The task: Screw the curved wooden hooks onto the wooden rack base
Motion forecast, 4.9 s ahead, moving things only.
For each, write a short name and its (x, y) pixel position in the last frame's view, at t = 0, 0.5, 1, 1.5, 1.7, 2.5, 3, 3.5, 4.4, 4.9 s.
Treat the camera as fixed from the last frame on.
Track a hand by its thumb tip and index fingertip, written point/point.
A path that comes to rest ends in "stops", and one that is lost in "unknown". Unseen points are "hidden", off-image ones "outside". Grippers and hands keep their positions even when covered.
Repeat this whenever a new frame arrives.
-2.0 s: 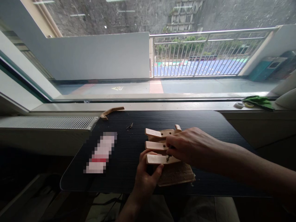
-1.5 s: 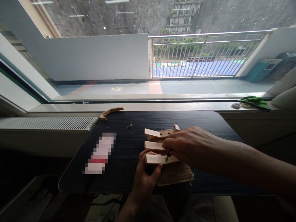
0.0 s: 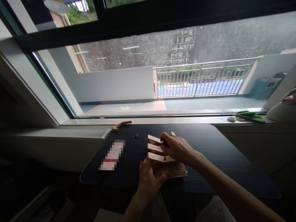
wooden rack with curved hooks: (166, 158) (171, 163) (173, 162) (169, 149) (169, 147) (171, 146) (170, 146) (170, 145) (169, 143) (169, 142)
black-handled screwdriver: (165, 146) (177, 153) (194, 157) (177, 179) (188, 165) (184, 160) (186, 162) (185, 160) (182, 159) (182, 157)
left hand: (165, 172)/(157, 157) (170, 178)/(161, 163) (174, 186)/(165, 171) (159, 155)/(150, 145) (157, 145)/(149, 137) (165, 153)/(158, 143) stops
right hand: (162, 145)/(162, 141) (177, 151)/(177, 147) (199, 157)/(196, 153) (186, 180)/(182, 173) (196, 171)/(190, 161) (186, 165)/(185, 158) (187, 167)/(185, 159) (184, 164)/(185, 158) (181, 163)/(182, 156) (182, 162)/(182, 155)

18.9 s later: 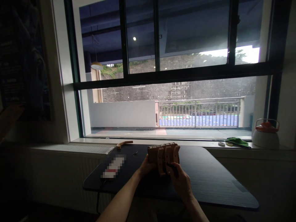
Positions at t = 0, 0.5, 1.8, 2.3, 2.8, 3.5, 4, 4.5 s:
black-handled screwdriver: (173, 168) (173, 168) (176, 168) (176, 168) (182, 166) (181, 167) (179, 167) (176, 170)
left hand: (158, 166)/(155, 154) (158, 166)/(155, 155) (154, 160)/(151, 150) unknown
right hand: (171, 170)/(171, 165) (171, 169)/(171, 166) (175, 169)/(174, 168) (176, 168)/(175, 168) (186, 165)/(184, 166) (184, 165)/(183, 167) (183, 165)/(182, 167) (173, 170)/(172, 165)

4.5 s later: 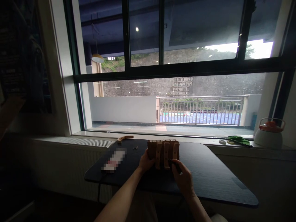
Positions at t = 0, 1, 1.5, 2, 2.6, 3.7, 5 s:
black-handled screwdriver: (177, 166) (169, 163) (166, 159) (166, 158) (166, 159) (167, 161) (165, 159)
right hand: (173, 166)/(172, 161) (171, 166)/(168, 159) (167, 162)/(163, 156) (169, 163)/(164, 159) (168, 163)/(165, 157) (166, 161)/(165, 160) (165, 159)/(162, 156)

